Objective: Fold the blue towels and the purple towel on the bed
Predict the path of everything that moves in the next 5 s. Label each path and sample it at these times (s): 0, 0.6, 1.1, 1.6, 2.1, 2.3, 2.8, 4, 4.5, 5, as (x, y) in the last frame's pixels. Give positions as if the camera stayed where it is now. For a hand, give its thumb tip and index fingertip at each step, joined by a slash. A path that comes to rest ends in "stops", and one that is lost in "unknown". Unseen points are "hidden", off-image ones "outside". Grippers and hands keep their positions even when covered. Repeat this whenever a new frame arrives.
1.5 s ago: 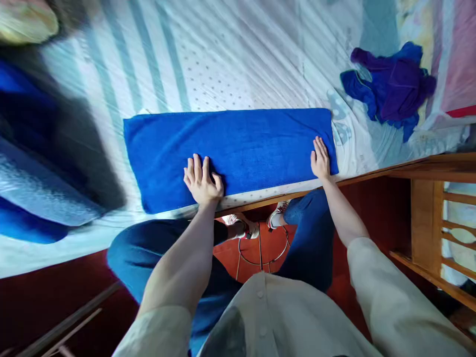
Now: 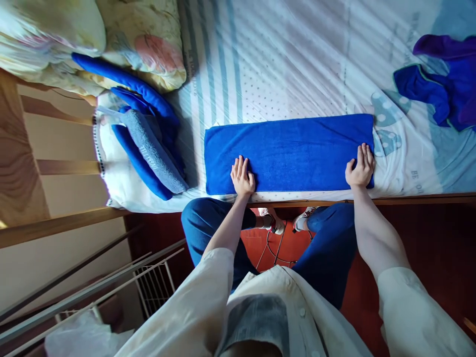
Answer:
left hand: (249, 170)/(247, 157) (297, 166)/(303, 152) (213, 164)/(217, 154) (278, 158)/(280, 143) (223, 136)/(213, 125) (265, 163)/(265, 149) (269, 169)/(270, 155) stops
right hand: (352, 160)/(357, 144) (353, 160)/(357, 144) (352, 159)/(353, 146) (352, 161)/(358, 144) (352, 161)/(357, 144) (352, 161)/(357, 145) (356, 160)/(360, 145) (347, 133)/(351, 119) (356, 127)/(365, 113) (371, 166)/(377, 152)

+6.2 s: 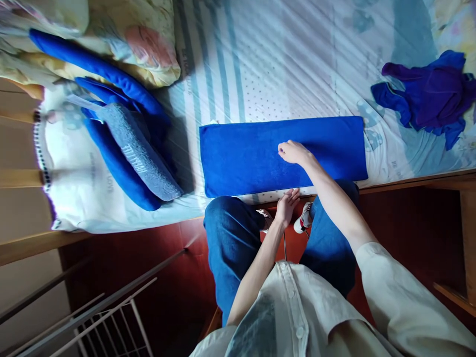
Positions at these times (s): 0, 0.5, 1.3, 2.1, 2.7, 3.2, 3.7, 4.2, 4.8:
blue towel: (283, 157) (283, 157) (285, 153) (293, 151) (302, 147) (318, 175) (331, 198) (336, 245) (283, 147)
left hand: (290, 192)/(294, 190) (292, 191)/(290, 187) (289, 190)/(294, 185) (292, 200)/(292, 204) (161, 169)/(174, 173) unknown
right hand: (278, 151)/(279, 153) (277, 120)/(278, 120) (277, 112)/(277, 114) (294, 92)/(292, 97) outside/(448, 32) unknown

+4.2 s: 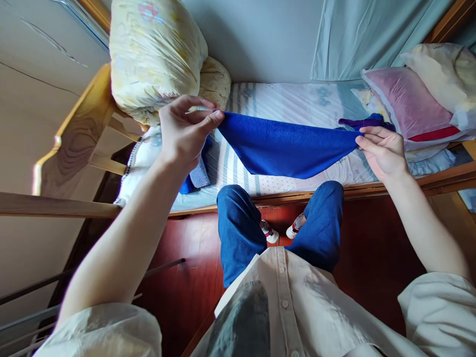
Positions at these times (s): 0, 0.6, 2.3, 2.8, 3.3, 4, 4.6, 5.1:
blue towel: (287, 147) (275, 146) (277, 163) (278, 166) (276, 172) stops
left hand: (228, 108)/(212, 108) (241, 111)/(231, 110) (257, 188)/(253, 188) (256, 195)/(252, 193) (262, 184)/(253, 186) (255, 160)/(247, 162) (255, 151)/(252, 152) (253, 148)/(250, 149)
right hand: (351, 137)/(358, 131) (311, 118)/(317, 115) (301, 183)/(306, 178) (300, 189)/(304, 183) (293, 182)/(303, 179) (292, 159)/(299, 158) (292, 150)/(299, 150) (294, 149)/(300, 148)

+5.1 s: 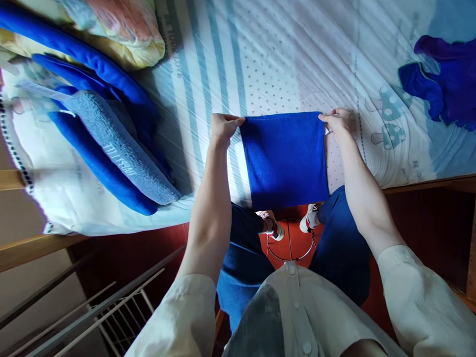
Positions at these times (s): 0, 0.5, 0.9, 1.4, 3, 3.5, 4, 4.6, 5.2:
left hand: (244, 117)/(239, 118) (245, 118)/(241, 116) (248, 118)/(242, 115) (277, 125)/(268, 109) (271, 203)/(261, 192) (261, 195)/(256, 186) (259, 200)/(257, 191) (256, 199)/(254, 197) (256, 189)/(251, 186)

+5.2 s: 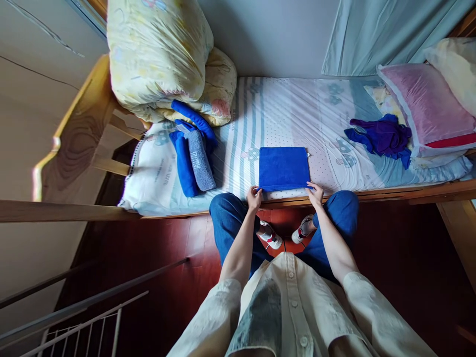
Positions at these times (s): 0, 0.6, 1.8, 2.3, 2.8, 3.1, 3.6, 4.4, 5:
blue towel: (284, 170) (284, 177) stops
left hand: (262, 186)/(259, 186) (260, 189)/(258, 193) (258, 191)/(259, 195) (258, 190)/(259, 195) (258, 190)/(254, 194) (258, 189)/(253, 194) (257, 192)/(252, 194) (260, 194)/(261, 195) (262, 195)/(261, 193)

